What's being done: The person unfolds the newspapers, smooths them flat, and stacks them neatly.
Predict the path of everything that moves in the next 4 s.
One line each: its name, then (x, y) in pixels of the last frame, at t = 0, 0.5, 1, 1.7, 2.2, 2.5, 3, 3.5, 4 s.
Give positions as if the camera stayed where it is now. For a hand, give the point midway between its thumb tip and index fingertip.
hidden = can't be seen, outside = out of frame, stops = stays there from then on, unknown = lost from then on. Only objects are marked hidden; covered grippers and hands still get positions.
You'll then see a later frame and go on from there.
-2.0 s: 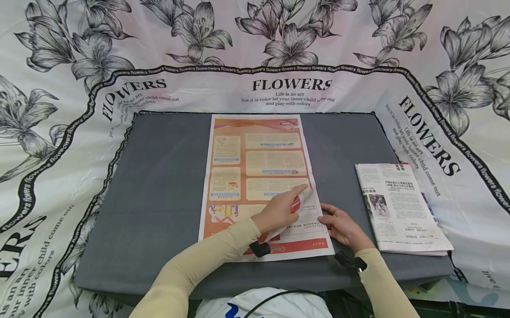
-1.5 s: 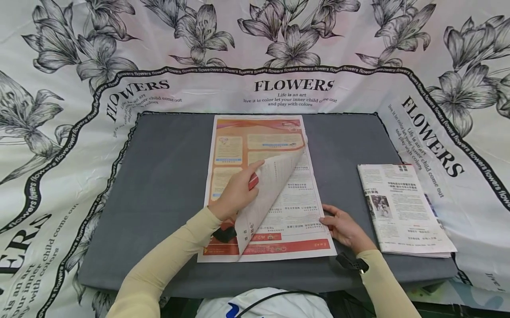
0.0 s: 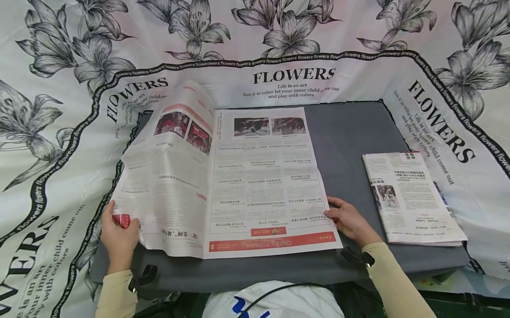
newspaper with orange page and red banner: (223, 177) (223, 176) (228, 176) (236, 178) stops
left hand: (128, 210) (124, 216) (129, 217) (128, 220) (126, 226) (129, 223) (116, 219) (150, 182) (231, 168)
right hand: (327, 203) (327, 203) (337, 204) (352, 203) (354, 199) (357, 199) (368, 193) (362, 170) (291, 167)

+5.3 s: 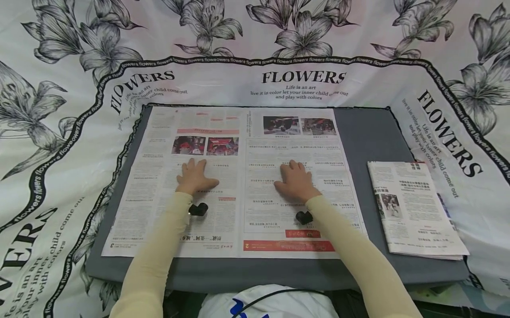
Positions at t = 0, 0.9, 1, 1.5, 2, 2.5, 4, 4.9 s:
left hand: (216, 170) (165, 169) (165, 169) (166, 170) (175, 177) (197, 189) stops
right hand: (282, 174) (331, 171) (331, 171) (331, 171) (353, 171) (423, 188) (453, 213) (436, 214)

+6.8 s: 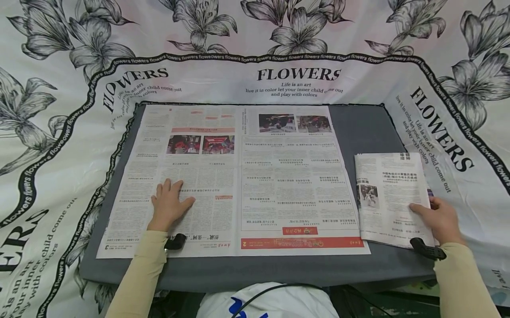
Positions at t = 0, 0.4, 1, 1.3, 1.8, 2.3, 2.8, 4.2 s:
newspaper with flower photo spread: (392, 199) (388, 197) (385, 196) (385, 188) (341, 164) (280, 178) (272, 178) (273, 178)
right hand: (418, 202) (413, 193) (404, 195) (402, 184) (360, 158) (301, 171) (297, 173) (305, 178)

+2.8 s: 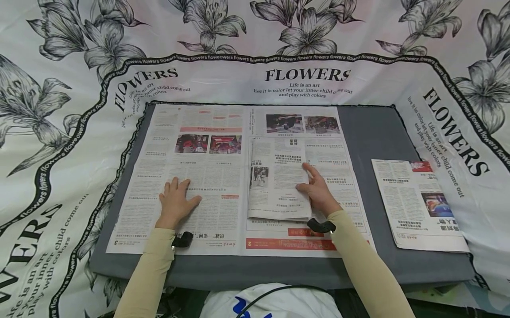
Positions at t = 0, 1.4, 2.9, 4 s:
newspaper with flower photo spread: (278, 178) (280, 179) (281, 178) (259, 172)
left hand: (199, 187) (306, 208) (290, 188) (218, 185)

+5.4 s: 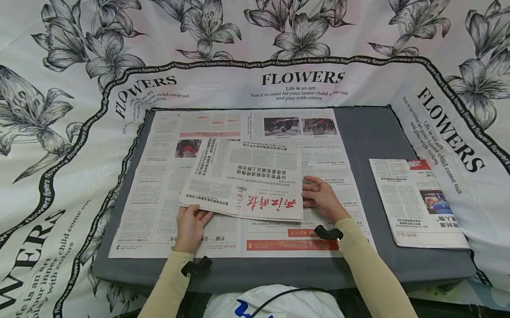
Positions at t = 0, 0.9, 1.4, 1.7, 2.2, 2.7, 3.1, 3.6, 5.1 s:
newspaper with flower photo spread: (245, 178) (242, 178) (247, 178) (254, 183) (261, 188) (261, 185) (265, 182) (265, 172) (259, 171)
left hand: (203, 199) (236, 194) (236, 191) (235, 186) (235, 185) (231, 184) (228, 185) (225, 187) (219, 197)
right hand: (307, 185) (297, 195) (314, 184) (322, 180) (309, 189) (309, 188) (312, 185) (311, 185) (231, 197)

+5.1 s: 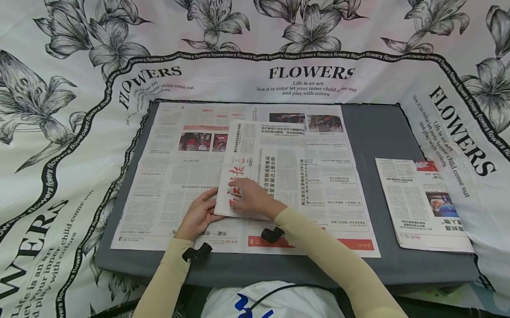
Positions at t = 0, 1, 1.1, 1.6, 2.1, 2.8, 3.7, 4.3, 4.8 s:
newspaper with flower photo spread: (264, 168) (264, 169) (264, 169) (264, 169) (265, 168) (268, 169) (296, 168) (300, 169) (283, 169)
left hand: (222, 192) (221, 195) (221, 195) (221, 195) (222, 195) (222, 195) (221, 195) (218, 195) (194, 195)
right hand: (235, 193) (225, 199) (226, 199) (229, 194) (245, 173) (312, 158) (371, 183) (388, 198) (376, 199)

